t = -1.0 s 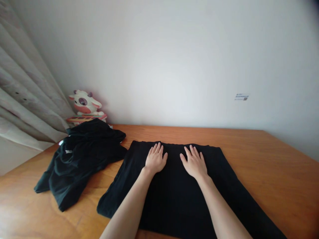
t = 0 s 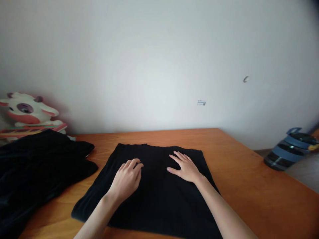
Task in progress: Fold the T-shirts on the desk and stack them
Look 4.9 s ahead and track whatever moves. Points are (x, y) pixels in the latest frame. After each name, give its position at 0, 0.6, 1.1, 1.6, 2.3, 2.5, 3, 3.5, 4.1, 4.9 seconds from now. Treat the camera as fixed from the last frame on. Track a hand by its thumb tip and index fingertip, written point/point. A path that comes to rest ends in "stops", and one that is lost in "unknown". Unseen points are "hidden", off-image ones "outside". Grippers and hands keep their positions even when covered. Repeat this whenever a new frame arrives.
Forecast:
plain black T-shirt: (157, 179) (224, 174) (234, 173) (245, 171) (238, 164) (234, 164) (211, 160) stops
black T-shirt with red logo and white trim: (35, 176) (35, 176) (35, 176) (35, 176) (35, 176) (35, 176) (35, 176) (35, 176) hidden (139, 178)
left hand: (139, 170)/(144, 167) (143, 172)/(145, 174) (144, 172)/(146, 173) (143, 173)/(146, 173) (143, 173)/(146, 174) (142, 173)/(146, 174) (139, 176)/(144, 171) (102, 170)/(104, 162) (43, 153)/(47, 151) (126, 191)/(120, 172)
right hand: (168, 168)/(171, 155) (214, 167)/(221, 161) unknown

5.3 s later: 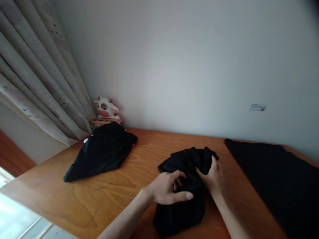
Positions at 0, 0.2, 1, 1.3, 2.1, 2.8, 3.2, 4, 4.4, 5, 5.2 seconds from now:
black T-shirt with red logo and white trim: (184, 183) (184, 185) (182, 193) (181, 193) (186, 184) (188, 172) (185, 159) (185, 164) (183, 156) (182, 167) (181, 167)
left hand: (187, 190)/(184, 176) (173, 161)/(169, 154) (176, 167)/(175, 165) (175, 169)/(174, 163) (178, 175)/(174, 164) (174, 177)/(175, 167) (157, 153)/(157, 154) (164, 160)/(163, 163) (144, 147)/(144, 150) (145, 150)/(148, 157) (171, 170)/(171, 170)
right hand: (197, 165)/(211, 156) (198, 167)/(195, 158) (194, 164)/(195, 162) (195, 164)/(192, 157) (195, 168)/(200, 164) (195, 167)/(202, 159) (221, 160)/(221, 159) (214, 161)/(215, 159) (223, 161)/(221, 158) (203, 163)/(214, 156) (190, 174)/(200, 161)

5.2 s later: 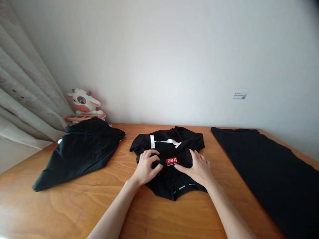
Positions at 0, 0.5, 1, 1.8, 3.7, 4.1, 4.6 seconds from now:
black T-shirt with red logo and white trim: (170, 159) (165, 166) (164, 171) (175, 174) (171, 186) stops
left hand: (161, 163)/(160, 163) (165, 178)/(160, 155) (157, 150)/(161, 155) (162, 161)/(158, 151) (140, 152)/(136, 149) (127, 151)/(125, 147) (138, 148)/(138, 147)
right hand: (180, 165)/(189, 150) (190, 175)/(180, 175) (170, 170)/(175, 161) (186, 161)/(182, 156) (198, 156)/(202, 161) (202, 152)/(202, 149) (211, 149)/(210, 145)

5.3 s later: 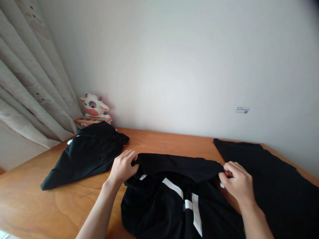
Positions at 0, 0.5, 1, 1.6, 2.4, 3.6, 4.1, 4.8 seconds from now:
black T-shirt with red logo and white trim: (177, 194) (178, 186) (176, 186) (173, 179) (175, 178) (176, 176) stops
left hand: (134, 164)/(135, 163) (146, 145)/(146, 142) (153, 178)/(153, 168) (133, 145)/(133, 148) (158, 170)/(156, 157) (160, 170)/(157, 158) (157, 143)/(150, 141) (161, 168)/(159, 165)
right hand: (222, 170)/(228, 177) (208, 154)/(207, 152) (203, 192)/(205, 182) (219, 161)/(222, 159) (231, 169)/(233, 164) (220, 150)/(226, 151) (193, 150)/(197, 146) (206, 168)/(205, 171)

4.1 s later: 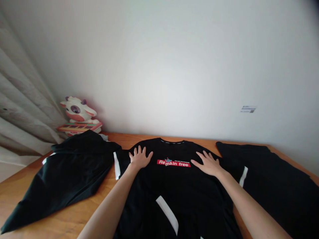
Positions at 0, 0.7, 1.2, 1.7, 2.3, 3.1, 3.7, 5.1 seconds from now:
black T-shirt with red logo and white trim: (177, 189) (176, 196) (180, 210) (176, 217) (172, 203) (163, 194) (167, 200) (171, 195)
left hand: (152, 152)/(145, 148) (157, 190)/(154, 184) (126, 196)/(128, 189) (108, 225)/(102, 233) (121, 167)/(117, 167) (114, 160)/(118, 160) (144, 157)/(148, 152) (157, 163)/(152, 154)
right hand: (193, 159)/(197, 152) (210, 187)/(209, 189) outside/(236, 238) outside (212, 183)/(216, 186) (133, 154)/(135, 150) (149, 165)/(155, 162) (228, 170)/(233, 174)

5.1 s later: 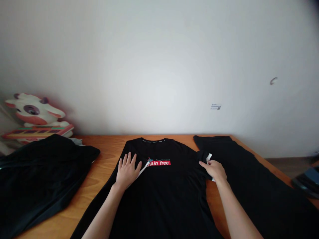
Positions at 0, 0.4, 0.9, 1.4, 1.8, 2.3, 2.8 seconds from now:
left hand: (140, 163)/(135, 155) (139, 163)/(135, 155) (176, 148)/(173, 145) (180, 142)/(178, 142) (172, 152)/(174, 145) (186, 155)/(183, 149) (175, 158)/(174, 150)
right hand: (202, 159)/(206, 162) (181, 177)/(178, 165) (183, 180)/(179, 178) (195, 190)/(183, 172) (194, 181)/(186, 178) (191, 175)/(186, 176) (187, 174)/(184, 169)

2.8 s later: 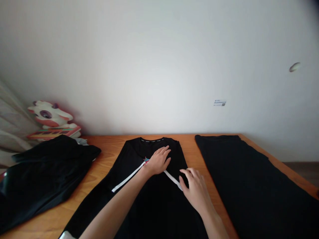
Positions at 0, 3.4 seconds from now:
black T-shirt with red logo and white trim: (149, 191) (143, 218)
left hand: (170, 159)/(170, 151) (67, 221)/(66, 225)

